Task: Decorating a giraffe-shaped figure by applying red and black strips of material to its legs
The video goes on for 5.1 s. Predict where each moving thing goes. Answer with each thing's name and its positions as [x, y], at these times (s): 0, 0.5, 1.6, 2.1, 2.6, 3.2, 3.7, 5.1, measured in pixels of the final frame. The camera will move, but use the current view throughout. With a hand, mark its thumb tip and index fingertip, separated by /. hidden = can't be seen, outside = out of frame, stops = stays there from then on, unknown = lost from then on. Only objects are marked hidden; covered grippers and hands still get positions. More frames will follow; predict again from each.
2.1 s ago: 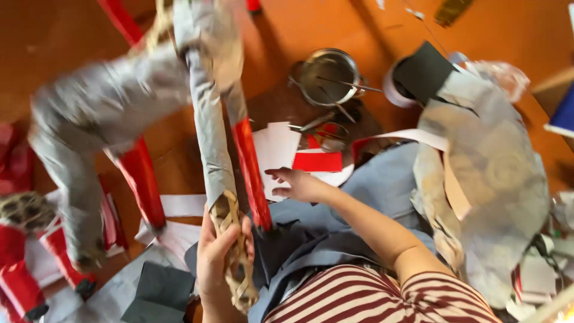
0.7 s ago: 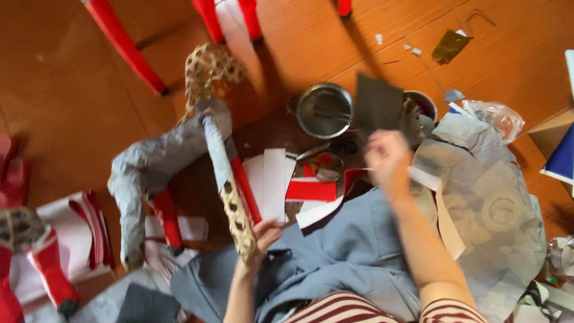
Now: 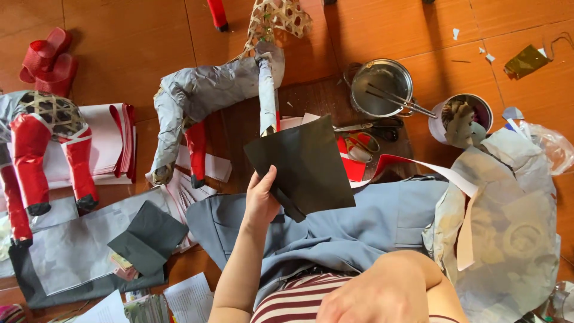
stack of black paper sheets: [302, 168] [314, 166] [331, 175] [320, 179] [455, 112] [483, 132] stops
black paper sheet: hidden hidden hidden hidden [306, 163] [308, 178] [308, 190] [282, 189]
left hand: [272, 165]/[274, 162] [284, 163]/[286, 157] [318, 165]/[319, 164] [320, 173]/[322, 171] [318, 178]/[322, 170] [319, 187]/[326, 196] [283, 197]/[285, 193] [261, 187]/[277, 188]
right hand: [382, 320]/[360, 315] [346, 165]/[347, 164] [341, 167]/[337, 172] [335, 173]/[329, 178] [475, 146]/[469, 149] [364, 171]/[355, 150] [313, 179]/[316, 169] [300, 185]/[300, 161]

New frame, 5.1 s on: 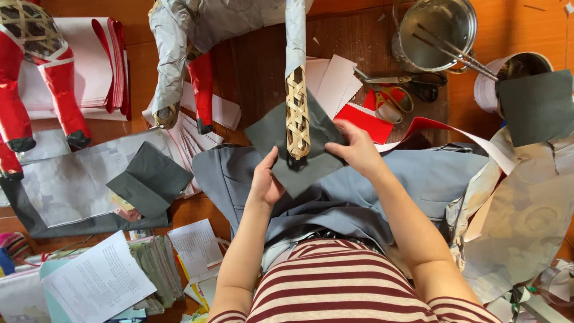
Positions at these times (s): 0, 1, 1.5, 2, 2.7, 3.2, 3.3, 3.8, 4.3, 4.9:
black paper sheet: [300, 151] [293, 137] [307, 143] [312, 140] [308, 138] [299, 144] [296, 146] [294, 143] [297, 143] [298, 148]
long red paper strip with white back: [419, 124] [419, 124] [419, 124] [419, 124] [419, 124] [419, 124] [419, 124] [419, 123] [419, 126] [456, 81]
left hand: [276, 146]/[293, 148] [296, 132]/[282, 127] [312, 120]/[286, 101] [318, 123]/[297, 99] [316, 119]/[301, 99] [310, 119]/[300, 99] [307, 117]/[299, 101] [305, 112]/[301, 112] stops
right hand: [323, 149]/[326, 122] [300, 124]/[306, 123] [300, 120]/[307, 118] [344, 129]/[336, 124] [307, 134]/[313, 129] [303, 132]/[309, 112] [302, 129]/[305, 116] [360, 151]/[362, 151] [361, 149]/[371, 149] [427, 19]/outside

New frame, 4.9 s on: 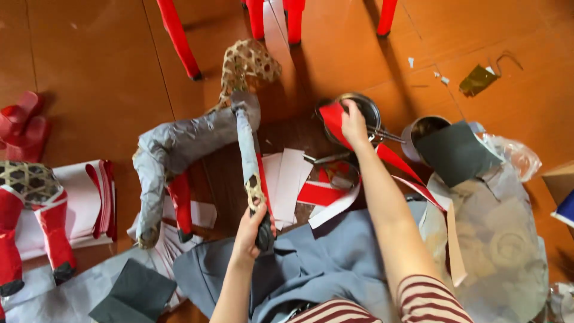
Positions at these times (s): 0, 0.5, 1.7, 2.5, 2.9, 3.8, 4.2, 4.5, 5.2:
paper-covered woven giraffe figure: [197, 136] [196, 135] [188, 146] [197, 141] [197, 141] [197, 141] [197, 139] [186, 145] [185, 154]
black paper sheet: [265, 235] [263, 234] hidden [274, 245] stops
long red paper strip with white back: [381, 151] [379, 146] [301, 207] [302, 192] [303, 187] [305, 192] [316, 202] [321, 207] [219, 223]
left hand: [264, 204]/[264, 205] [264, 203]/[262, 205] [247, 225]/[250, 225] [254, 222]/[256, 222] [256, 224]/[257, 223] [286, 218]/[269, 210] [280, 222]/[265, 208] [272, 213]/[274, 215] [215, 191]/[196, 178]
right hand: [341, 115]/[340, 103] [316, 126]/[325, 127] [259, 239]/[247, 229] [288, 215]/[294, 217] [286, 212]/[292, 214] [284, 216]/[291, 219] [267, 209]/[266, 210] [264, 212]/[264, 217] [257, 213]/[262, 192]

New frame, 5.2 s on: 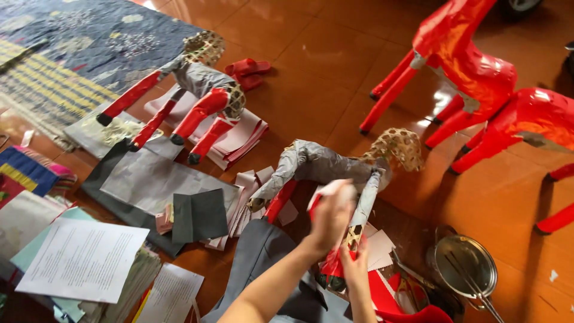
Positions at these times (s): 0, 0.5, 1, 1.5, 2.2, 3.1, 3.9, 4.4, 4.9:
paper-covered woven giraffe figure: [332, 166] [333, 169] [335, 168] [344, 169] stops
long red paper strip with white back: [330, 224] [386, 255] [370, 258] [387, 270] [329, 202] [385, 252] [336, 202] [391, 231] [375, 234]
left hand: [349, 203]/[350, 185] [361, 249]/[358, 237] [365, 264]/[356, 250] [352, 265]/[347, 252] [340, 203]/[331, 180] [360, 249]/[352, 232] [340, 202]/[333, 175] [364, 219]/[353, 204] [362, 239]/[357, 222]
right hand: [342, 246]/[355, 238] [362, 258]/[359, 263] [382, 264]/[385, 266] [342, 246]/[342, 251] [339, 238]/[356, 236] [419, 276]/[425, 281] [340, 226]/[355, 221] [366, 231]/[364, 244] [367, 229]/[363, 227]

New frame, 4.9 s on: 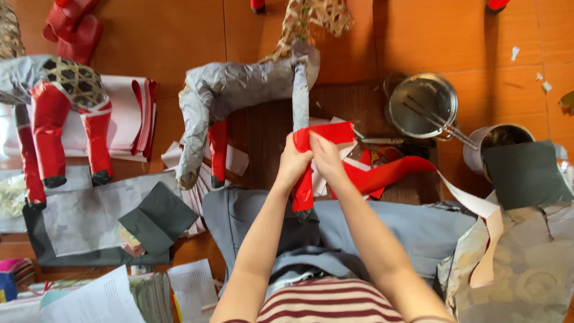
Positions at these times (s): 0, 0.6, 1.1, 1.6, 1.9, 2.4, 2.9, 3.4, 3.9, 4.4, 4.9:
long red paper strip with white back: [323, 135] [286, 116] [316, 111] [302, 153] [302, 151] [304, 159] [306, 159] [309, 159] [306, 159] stops
thin glue stick: [439, 125] [439, 125] [439, 125] [439, 125] [439, 125] [439, 125] [426, 131] [389, 136] [312, 123] [309, 128] [370, 93]
left hand: [311, 152]/[300, 135] [277, 104]/[252, 81] [301, 118]/[289, 110] [314, 131]/[301, 118] [293, 117]/[268, 120] [297, 113]/[291, 117] [292, 109]/[291, 110] [294, 107]/[298, 106] [295, 114]/[298, 102] [291, 112]/[291, 99] [288, 102]/[291, 94]
right hand: [313, 136]/[309, 134] [291, 124]/[301, 110] [312, 123]/[316, 134] [301, 117]/[301, 116] [287, 114]/[291, 111] [360, 120]/[357, 116] [431, 150]/[428, 139] [388, 154]/[379, 151] [336, 148]/[325, 135] [335, 153]/[323, 138] [390, 132]/[381, 115]

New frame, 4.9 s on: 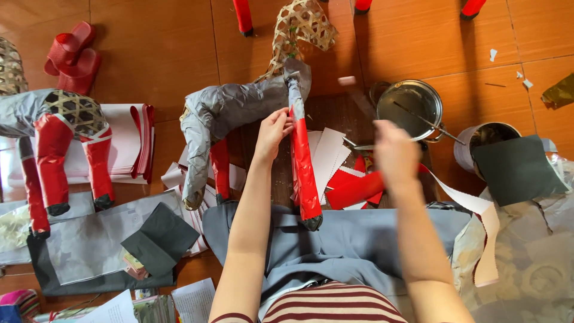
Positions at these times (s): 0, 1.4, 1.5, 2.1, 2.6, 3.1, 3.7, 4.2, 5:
paper-covered woven giraffe figure: [245, 101] [248, 101] [248, 100] [276, 77] [267, 83] stops
stack of black paper sheets: [518, 170] [518, 170] [518, 170] [518, 170] [523, 165] [522, 160] [370, 196] outside [504, 193]
black paper sheet: hidden hidden hidden hidden hidden hidden hidden [336, 211] [319, 202]
long red paper strip with white back: [304, 167] [364, 97] stops
thin glue stick: [363, 103] [435, 127] stops
left hand: [286, 117]/[288, 108] [198, 165]/[199, 153] [188, 184]/[193, 177] [256, 172]/[267, 169] [290, 202]/[305, 190] [303, 209]/[309, 202] [357, 190]/[362, 187] [321, 205]/[324, 201] [294, 198]/[300, 195]
right hand: [386, 138]/[376, 123] [305, 153]/[296, 159] [302, 183]/[305, 167] [417, 131]/[416, 124] [482, 183]/[491, 180] [492, 177]/[498, 178] [362, 213]/[369, 214] [573, 170]/outside [339, 205]/[329, 195]

